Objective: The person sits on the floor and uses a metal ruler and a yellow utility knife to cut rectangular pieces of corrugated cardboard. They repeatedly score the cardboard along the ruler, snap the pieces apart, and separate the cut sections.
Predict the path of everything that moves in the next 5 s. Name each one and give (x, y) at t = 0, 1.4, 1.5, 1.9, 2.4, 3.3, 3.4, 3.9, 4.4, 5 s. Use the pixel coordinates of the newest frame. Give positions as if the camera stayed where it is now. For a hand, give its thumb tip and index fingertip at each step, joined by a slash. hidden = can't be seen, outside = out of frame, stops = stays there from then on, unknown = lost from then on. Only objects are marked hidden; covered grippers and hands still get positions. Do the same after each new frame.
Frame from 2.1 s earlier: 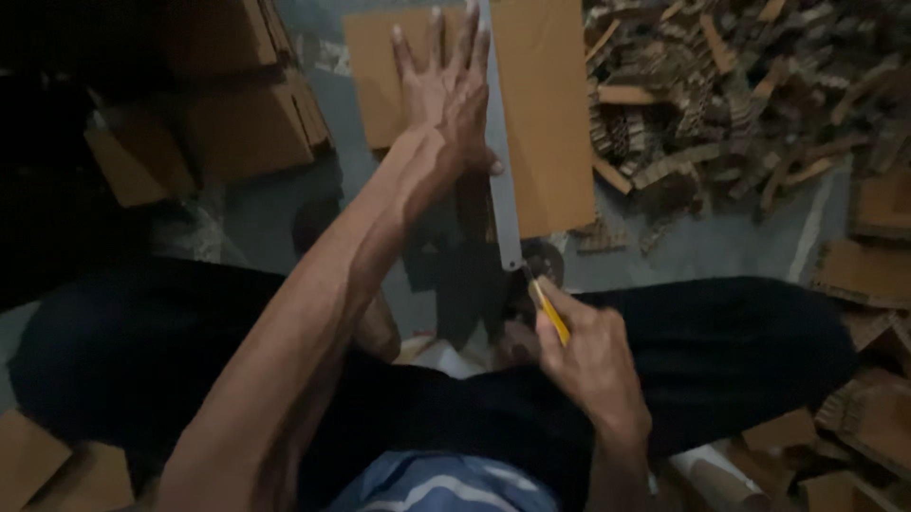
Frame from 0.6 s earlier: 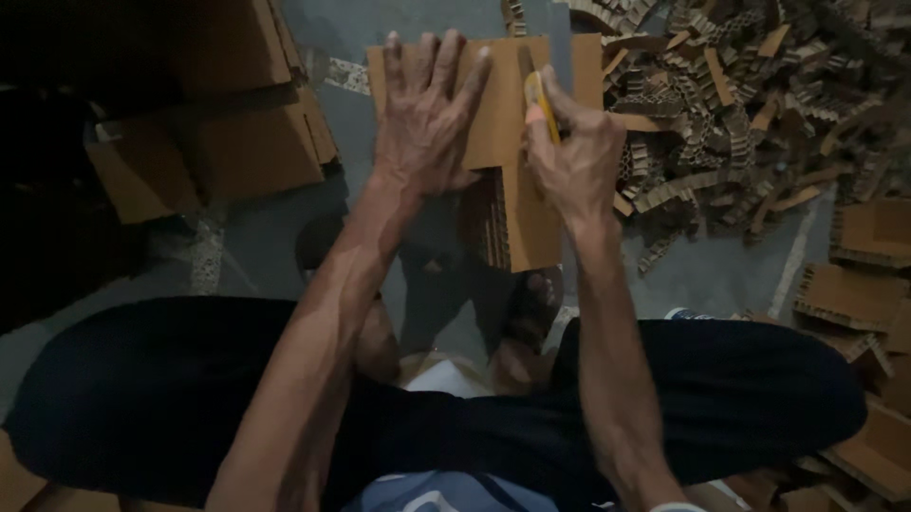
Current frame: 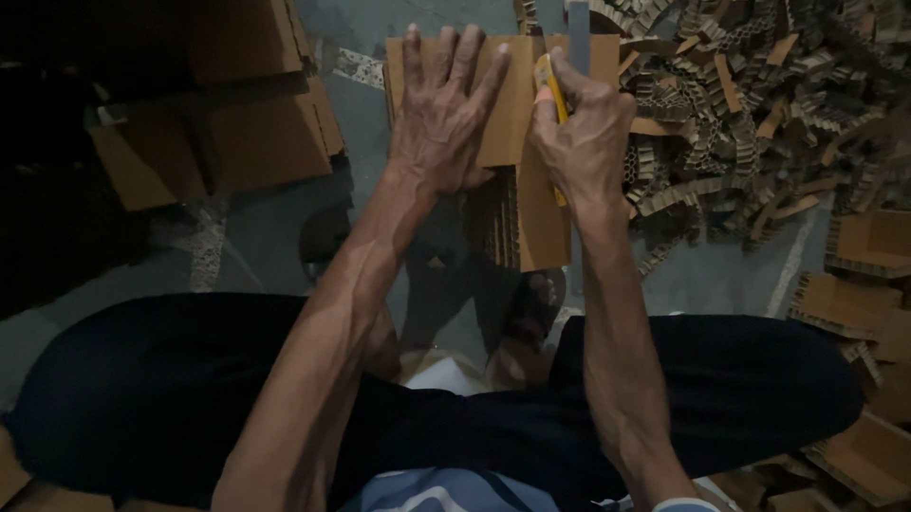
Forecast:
metal ruler: (581, 128) (581, 166) (579, 171) (589, 149) (580, 135) (587, 160) (589, 162) (595, 184) (583, 148) (592, 130)
yellow utility knife: (552, 94) (547, 334) (540, 338) (574, 248) (536, 105) (552, 299) (587, 309) (592, 344) (574, 296) (560, 153)
L-shaped cardboard piece: (515, 125) (515, 125) (515, 125) (515, 125) (515, 125) (515, 125) (515, 125) (525, 139) (515, 139) (506, 149)
left hand: (485, 173)/(501, 46) (481, 164)/(504, 50) (479, 171)/(503, 52) (482, 168)/(486, 40) (469, 173)/(481, 38) (476, 173)/(492, 37) (483, 179)/(490, 40) (494, 189)/(481, 52) (488, 295)/(469, 175) (506, 298)/(507, 182)
right hand: (554, 89)/(559, 51) (537, 324)/(545, 294) (530, 320)/(543, 291) (560, 238)/(582, 195) (534, 95)/(539, 57) (541, 298)/(545, 263) (586, 307)/(594, 281) (593, 304)/(600, 278) (562, 263)/(575, 236) (560, 112)/(579, 74)

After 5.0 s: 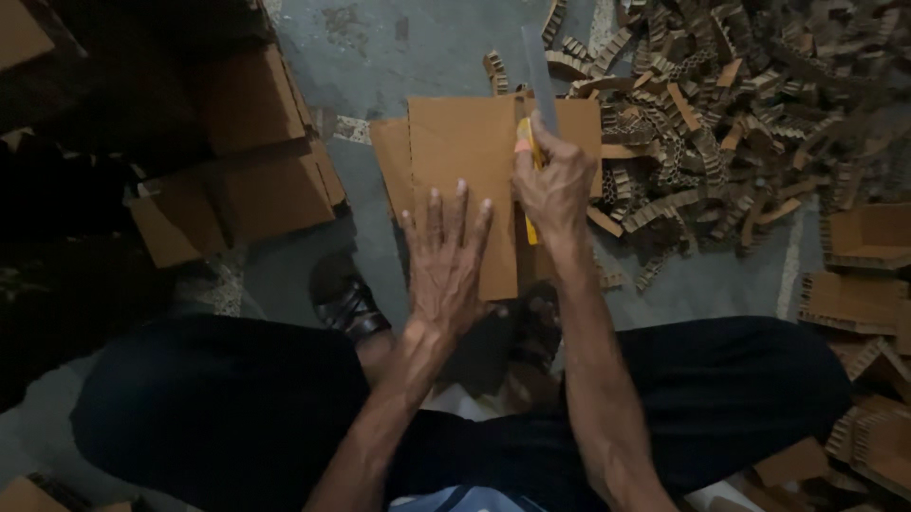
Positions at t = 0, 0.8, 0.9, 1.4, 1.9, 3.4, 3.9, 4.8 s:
metal ruler: (554, 145) (556, 142) (557, 141) (557, 149) (583, 160) (529, 168) stops
yellow utility knife: (530, 168) (539, 167) (542, 194) (572, 258) (562, 258) (550, 276) stops
left hand: (503, 306)/(487, 199) (513, 309)/(488, 198) (510, 311)/(487, 199) (509, 308)/(484, 200) (530, 226)/(501, 108) (522, 220)/(500, 102) (524, 223)/(496, 103) (519, 223)/(511, 112)
right hand: (523, 134)/(535, 101) (512, 109)/(529, 114) (522, 137)/(529, 131) (561, 246)/(568, 228) (536, 242)/(563, 232) (534, 262)/(545, 223) stops

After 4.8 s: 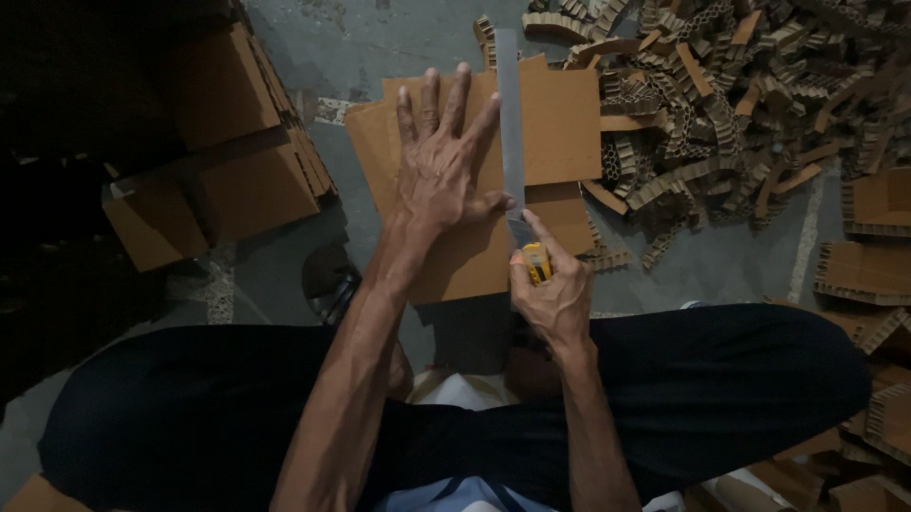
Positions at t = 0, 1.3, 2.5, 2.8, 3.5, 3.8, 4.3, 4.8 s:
metal ruler: (512, 156) (500, 163) (513, 184) (512, 183) (513, 181) (514, 181) (537, 184) (568, 157)
yellow utility knife: (538, 269) (523, 250) (542, 162) (535, 139) (548, 215) (543, 222) (558, 237) (555, 182)
L-shaped cardboard piece: (475, 164) (475, 164) (475, 164) (475, 164) (475, 164) (475, 164) (491, 172) (480, 174)
left hand: (509, 213)/(496, 95) (489, 199)/(484, 89) (507, 206)/(506, 99) (503, 208)/(504, 101) (509, 208)/(503, 98) (512, 209)/(507, 97) (513, 222)/(501, 133) (494, 327)/(482, 184)
right hand: (519, 256)/(530, 217) (503, 242)/(514, 203) (535, 161)/(538, 141) (533, 141)/(530, 138) (538, 208)/(542, 195) (536, 231)/(543, 236) (533, 236)/(557, 233) (543, 183)/(570, 146)

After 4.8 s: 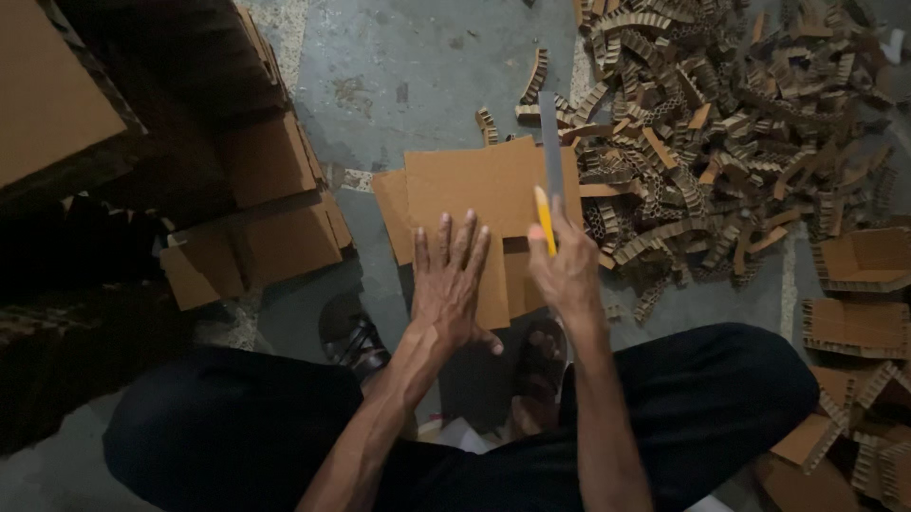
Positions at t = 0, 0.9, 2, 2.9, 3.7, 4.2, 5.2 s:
metal ruler: (557, 206) (554, 200) (550, 192) (555, 196) (556, 206) (558, 219) (536, 214)
yellow utility knife: (547, 228) (514, 174) (543, 220) (511, 184) (527, 250) (575, 278) (564, 280)
L-shaped cardboard piece: (481, 218) (482, 217) (482, 217) (482, 217) (482, 217) (488, 222) (499, 196)
left hand: (495, 359)/(483, 228) (502, 352)/(484, 224) (506, 348)/(484, 225) (505, 346)/(487, 223) (504, 343)/(486, 224) (455, 295)/(427, 292) (479, 318)/(430, 281)
right hand: (536, 228)/(557, 197) (521, 173)/(523, 141) (554, 227)/(558, 190) (516, 183)/(519, 151) (533, 255)/(530, 224) (553, 275)/(577, 246) (558, 299)/(564, 259)

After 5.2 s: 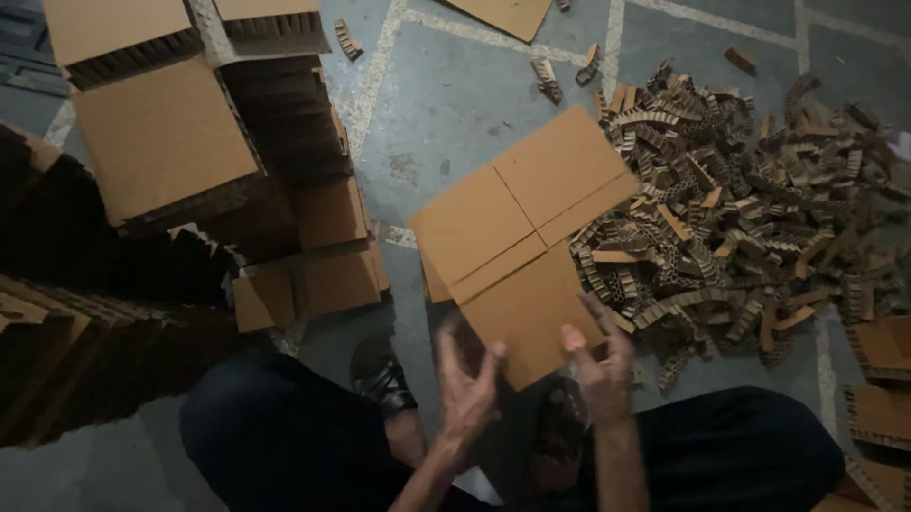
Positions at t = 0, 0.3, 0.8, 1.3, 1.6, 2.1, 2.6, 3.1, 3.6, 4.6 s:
L-shaped cardboard piece: (521, 242) (501, 332) (508, 352) (531, 367) (532, 378) (532, 371) (531, 396) (533, 403) (537, 393) (530, 408)
long honeycomb cardboard strip: hidden hidden hidden hidden hidden hidden (532, 394) (553, 397) (583, 362) (598, 392)
left hand: (501, 345)/(458, 313) (464, 340)/(425, 281) (489, 368)/(477, 332) (521, 395)/(493, 371) (526, 405)/(505, 376) (524, 399)/(504, 359) (522, 447)/(530, 399) (554, 457)/(534, 434) (548, 450)/(558, 404) (524, 467)/(539, 424)
right hand: (573, 333)/(579, 299) (607, 362)/(596, 330) (586, 319)/(572, 297) (597, 334)/(570, 318) (617, 342)/(574, 330) (606, 353)/(578, 320) (555, 427)/(544, 354) (514, 400)/(552, 379) (583, 355)/(574, 345) (593, 406)/(586, 377)

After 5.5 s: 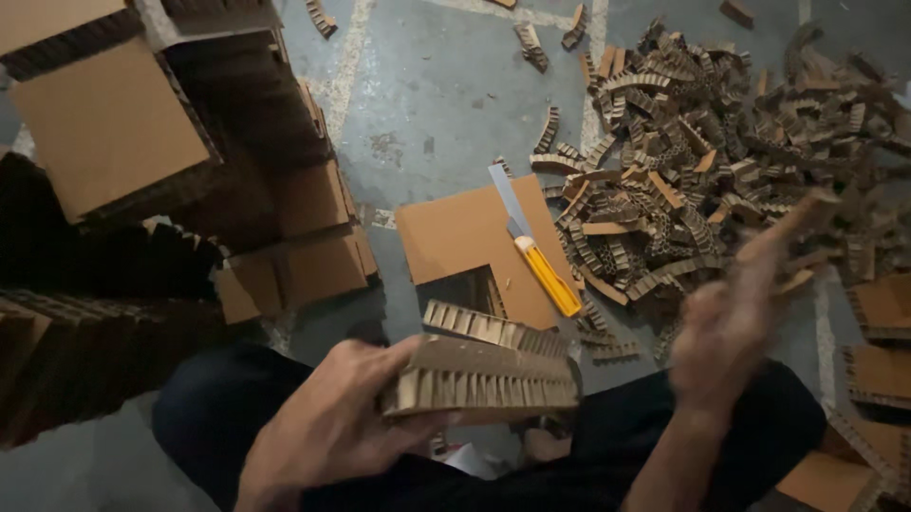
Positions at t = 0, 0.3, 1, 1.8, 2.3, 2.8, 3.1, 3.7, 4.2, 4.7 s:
L-shaped cardboard piece: (487, 373) (500, 365) (501, 323) (447, 372) (464, 356) (429, 286) (386, 299) (332, 258) (356, 264) (324, 244)
honeycomb cardboard strip: hidden hidden (495, 356) (490, 341) (674, 306) hidden hidden hidden hidden hidden
left hand: (456, 422)/(468, 367) (505, 365)/(495, 292) (491, 374)/(477, 352) (491, 370)/(474, 365) (481, 378)/(477, 318) (439, 350)/(414, 311) (353, 334)/(370, 330) (300, 311)/(318, 280) (305, 296)/(318, 267) (302, 314)/(313, 284)
right hand: (700, 281)/(770, 239) (497, 386)/(506, 324) (545, 307)/(553, 261) (486, 338)/(498, 321) (704, 299)/(693, 279) (527, 345)/(512, 306) (488, 329)/(494, 282) (392, 232)/(369, 207) (423, 340)/(424, 314) (355, 254)/(369, 205)

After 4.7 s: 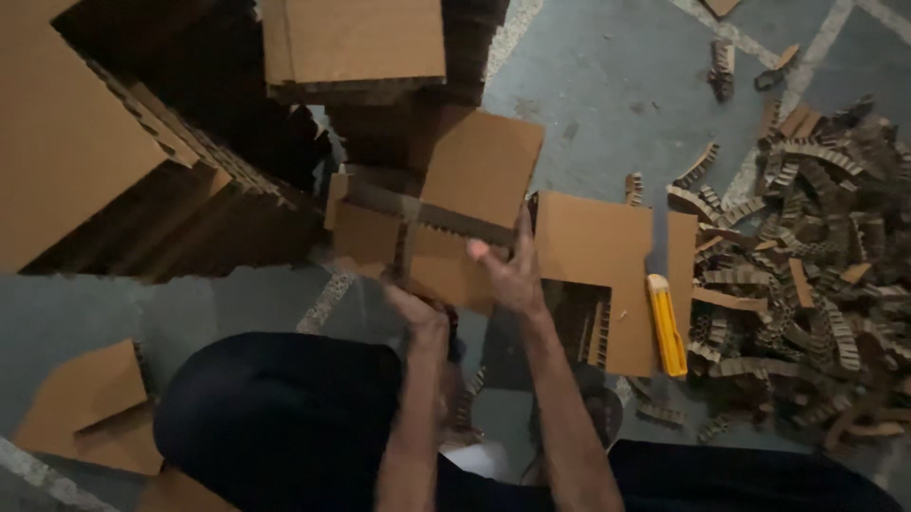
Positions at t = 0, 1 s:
L-shaped cardboard piece: (444, 213) (430, 183)
left hand: (385, 268)/(406, 242) (423, 251)/(399, 268)
right hand: (475, 240)/(506, 195) (463, 215)/(501, 190)

